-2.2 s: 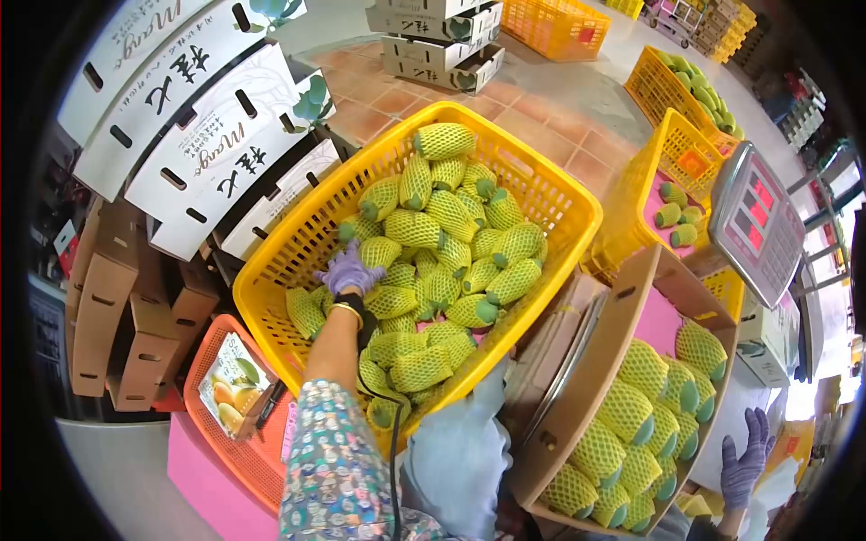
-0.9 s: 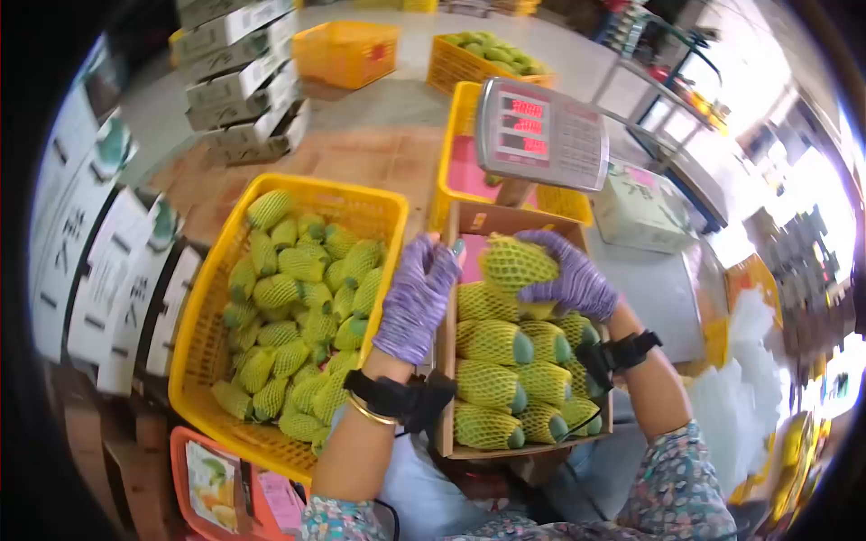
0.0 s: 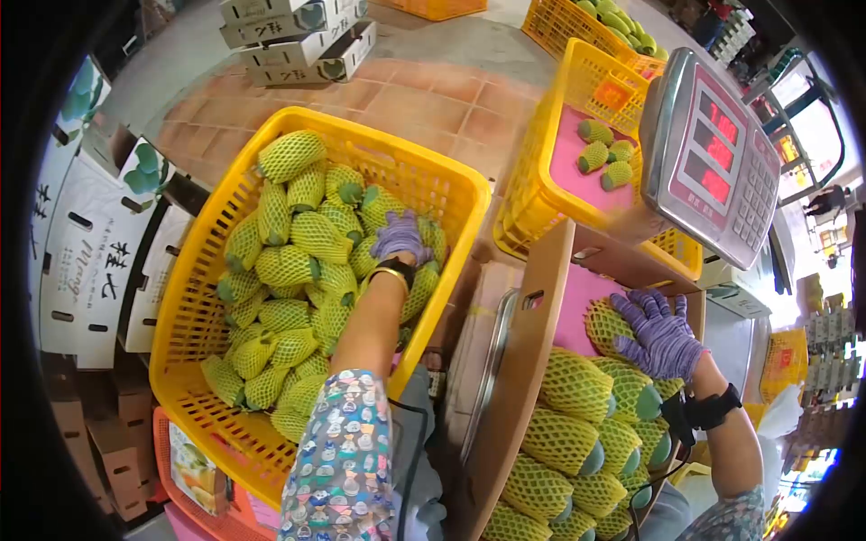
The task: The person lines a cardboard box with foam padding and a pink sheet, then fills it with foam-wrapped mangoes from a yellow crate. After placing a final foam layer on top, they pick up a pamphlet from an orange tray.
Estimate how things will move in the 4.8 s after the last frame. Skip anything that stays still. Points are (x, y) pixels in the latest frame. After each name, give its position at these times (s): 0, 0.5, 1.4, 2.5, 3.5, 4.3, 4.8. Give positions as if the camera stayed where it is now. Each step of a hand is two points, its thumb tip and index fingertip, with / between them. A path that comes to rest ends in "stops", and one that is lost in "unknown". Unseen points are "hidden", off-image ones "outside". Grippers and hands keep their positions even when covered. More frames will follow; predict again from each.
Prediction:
mango in yellow foam net: (610, 326) hidden hidden (643, 337) stops
mango in yellow foam net: (425, 241) (341, 235) (576, 322) (590, 333) stops
mango in yellow foam net: (339, 414) (339, 414) (339, 414) (339, 414) (339, 414) (352, 405) (294, 392)
left hand: (431, 254)/(406, 211) (314, 222)/(323, 137) (332, 325)/(309, 256) (155, 393)/(150, 360) (284, 362)/(285, 327) (344, 439)/(336, 390) (298, 460)/(304, 389)
right hand: (613, 343)/(622, 299) (600, 373)/(627, 275) (568, 356)/(574, 280) (723, 510)/(723, 495) (726, 488)/(716, 468) (728, 481)/(723, 464) (706, 511)/(711, 473)

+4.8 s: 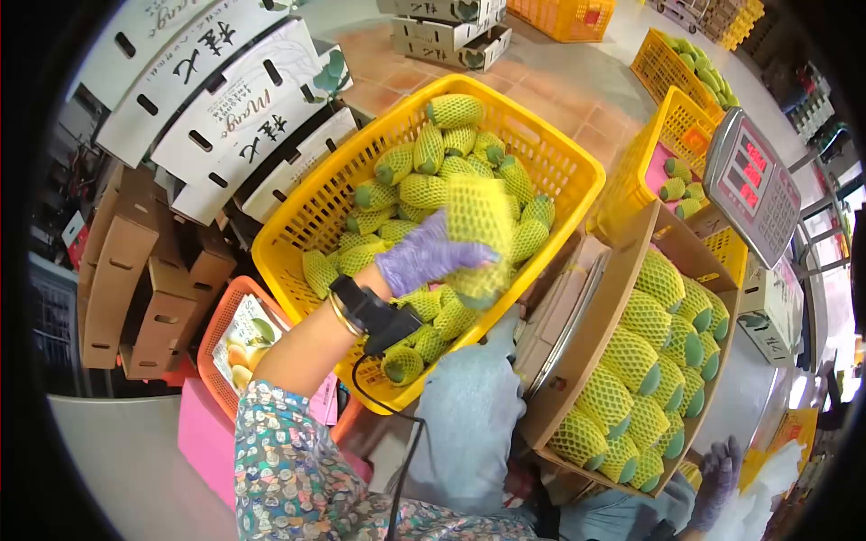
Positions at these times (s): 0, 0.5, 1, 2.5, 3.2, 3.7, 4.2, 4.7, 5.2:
mango in yellow foam net: (479, 238) (680, 431) (726, 424) (671, 407) (672, 409) (681, 411) (694, 409) hidden hidden
mango in yellow foam net: (394, 164) (394, 164) (399, 159) (670, 411) (670, 413) (670, 413) (666, 390) (677, 325) (687, 353)
left hand: (492, 265)/(499, 230) (483, 291)/(478, 268) (415, 170)/(386, 149) (651, 433)/(647, 382) (635, 253)/(642, 262) (643, 263)/(646, 270) (679, 414)/(650, 378) (696, 354)/(686, 282) (699, 370)/(684, 292)
right hand: (729, 463)/(732, 438) (697, 446)/(681, 423) (739, 432)/(730, 422) (698, 440)/(715, 425) (732, 488)/(732, 476) (674, 452)/(722, 425) (630, 420)/(681, 381) (657, 434)/(733, 387) (648, 430)/(711, 385)

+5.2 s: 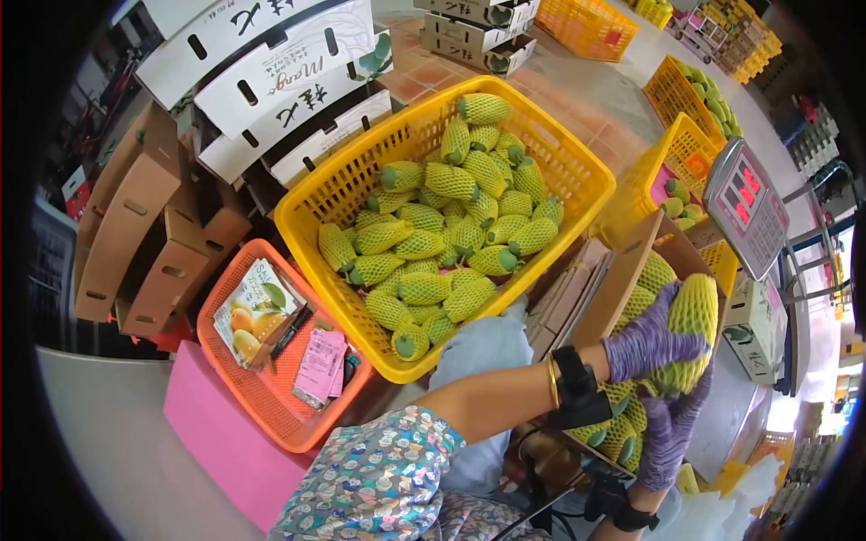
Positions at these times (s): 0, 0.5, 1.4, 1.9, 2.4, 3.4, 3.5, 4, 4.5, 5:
mango in yellow foam net: (686, 334) (698, 356) (448, 252) (452, 250) (452, 250) hidden hidden hidden hidden hidden
mango in yellow foam net: (382, 237) (382, 237) (382, 237) (390, 232) (467, 153) (694, 349) (691, 356) (655, 404) stops
left hand: (699, 342)/(684, 281) (705, 385)/(710, 329) (441, 273)/(445, 231) (384, 251)/(371, 217) (452, 161)/(468, 165) (687, 394)/(682, 371) (682, 399)/(680, 378) (635, 428)/(622, 365) (493, 393)/(478, 391) (525, 381)/(507, 370)
right hand: (656, 395)/(707, 360) (663, 400)/(709, 383) (681, 445)/(702, 430) (700, 422)/(718, 409) (691, 446)/(714, 431) (647, 399)/(695, 390) (645, 404)/(690, 397) (682, 522)/(707, 514) (698, 507)/(714, 496) (686, 429)/(679, 413)

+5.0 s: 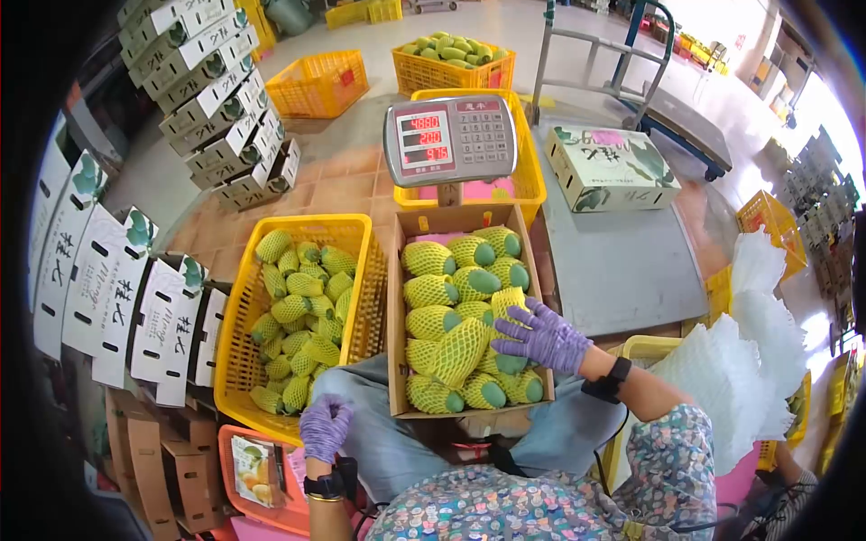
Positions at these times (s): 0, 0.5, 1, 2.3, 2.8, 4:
mango in yellow foam net: (510, 329) (524, 301) (507, 318) (505, 348) (505, 348) (517, 363)
left hand: (349, 406)/(337, 406) (495, 331)/(482, 299) (492, 276)/(501, 277) (455, 238)/(447, 227) (479, 254)/(465, 242) (503, 334)/(484, 287)
right hand: (528, 344)/(502, 340) (531, 328)/(537, 287) (502, 301)/(503, 263) (496, 261)/(502, 245) (483, 245)/(481, 243) (505, 380)/(546, 334)

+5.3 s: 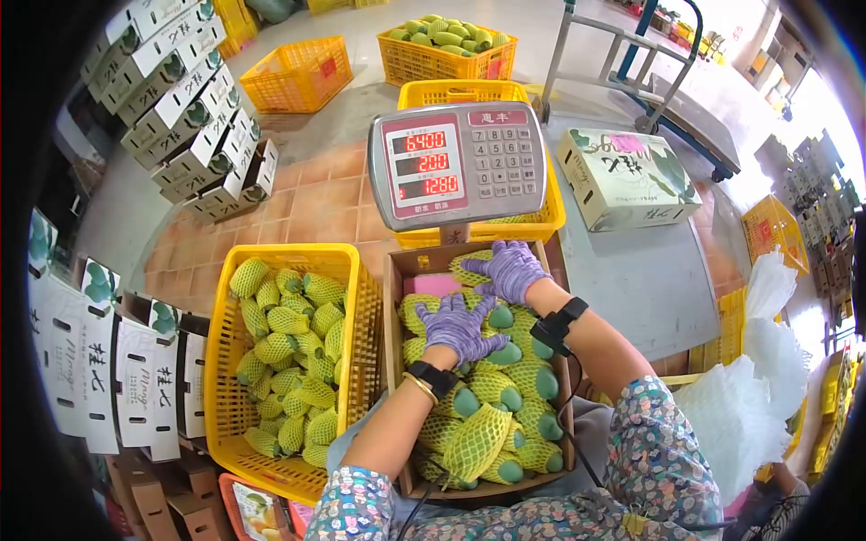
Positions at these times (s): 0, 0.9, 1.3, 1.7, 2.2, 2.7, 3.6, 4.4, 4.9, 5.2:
mango in yellow foam net: (478, 268) (470, 276) (484, 273) (484, 273) (484, 273) (484, 273) (484, 273) (478, 277) (490, 274) (496, 272)
mango in yellow foam net: (476, 442) (476, 442) (485, 427) (479, 442) (481, 443) (466, 444) (427, 277) (432, 278) (445, 275) (446, 285)
left hand: (508, 343)/(488, 298) (495, 358)/(476, 302) (490, 466)/(472, 407) (481, 505)/(468, 418) (422, 507)/(426, 417) (436, 427)/(424, 405) (410, 381)/(388, 355) (453, 304)/(454, 263) (449, 294)/(453, 259) (361, 377)/(357, 345)
right hand: (482, 288)/(467, 263) (476, 279)/(465, 252) (585, 337)/(584, 299) (524, 463)/(541, 396) (522, 470)/(488, 431) (488, 464)/(465, 422) (436, 293)/(426, 266) (488, 280)/(476, 262) (502, 285)/(499, 260) (691, 429)/(693, 423)

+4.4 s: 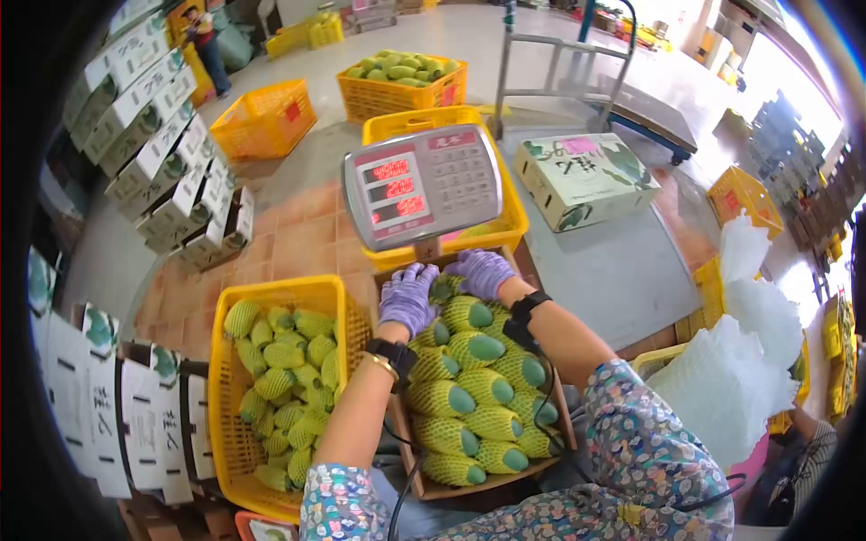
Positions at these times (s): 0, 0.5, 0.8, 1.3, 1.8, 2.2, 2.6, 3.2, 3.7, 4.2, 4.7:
white foam mesh sheet: hidden (714, 410) (714, 410) (711, 412) (710, 417) (593, 463) (592, 448) (536, 456) (477, 391) (476, 389) (458, 398)
left hand: (433, 311)/(429, 274) (430, 303)/(429, 272) (359, 386)/(352, 357) (359, 471)/(353, 449) (424, 494)/(400, 463) (476, 421)/(498, 398) (518, 522)/(527, 455) (481, 496)/(475, 467) (401, 387)/(394, 367) unknown
right hand: (463, 286)/(450, 272) (475, 287)/(470, 266) (684, 390)/(685, 385) (678, 404)/(690, 405) (662, 401)/(668, 390) (658, 503)/(662, 481) (646, 400)/(656, 394) (603, 383)/(605, 368) (515, 361)/(533, 320) (516, 358)/(500, 337) (399, 358)/(393, 318)

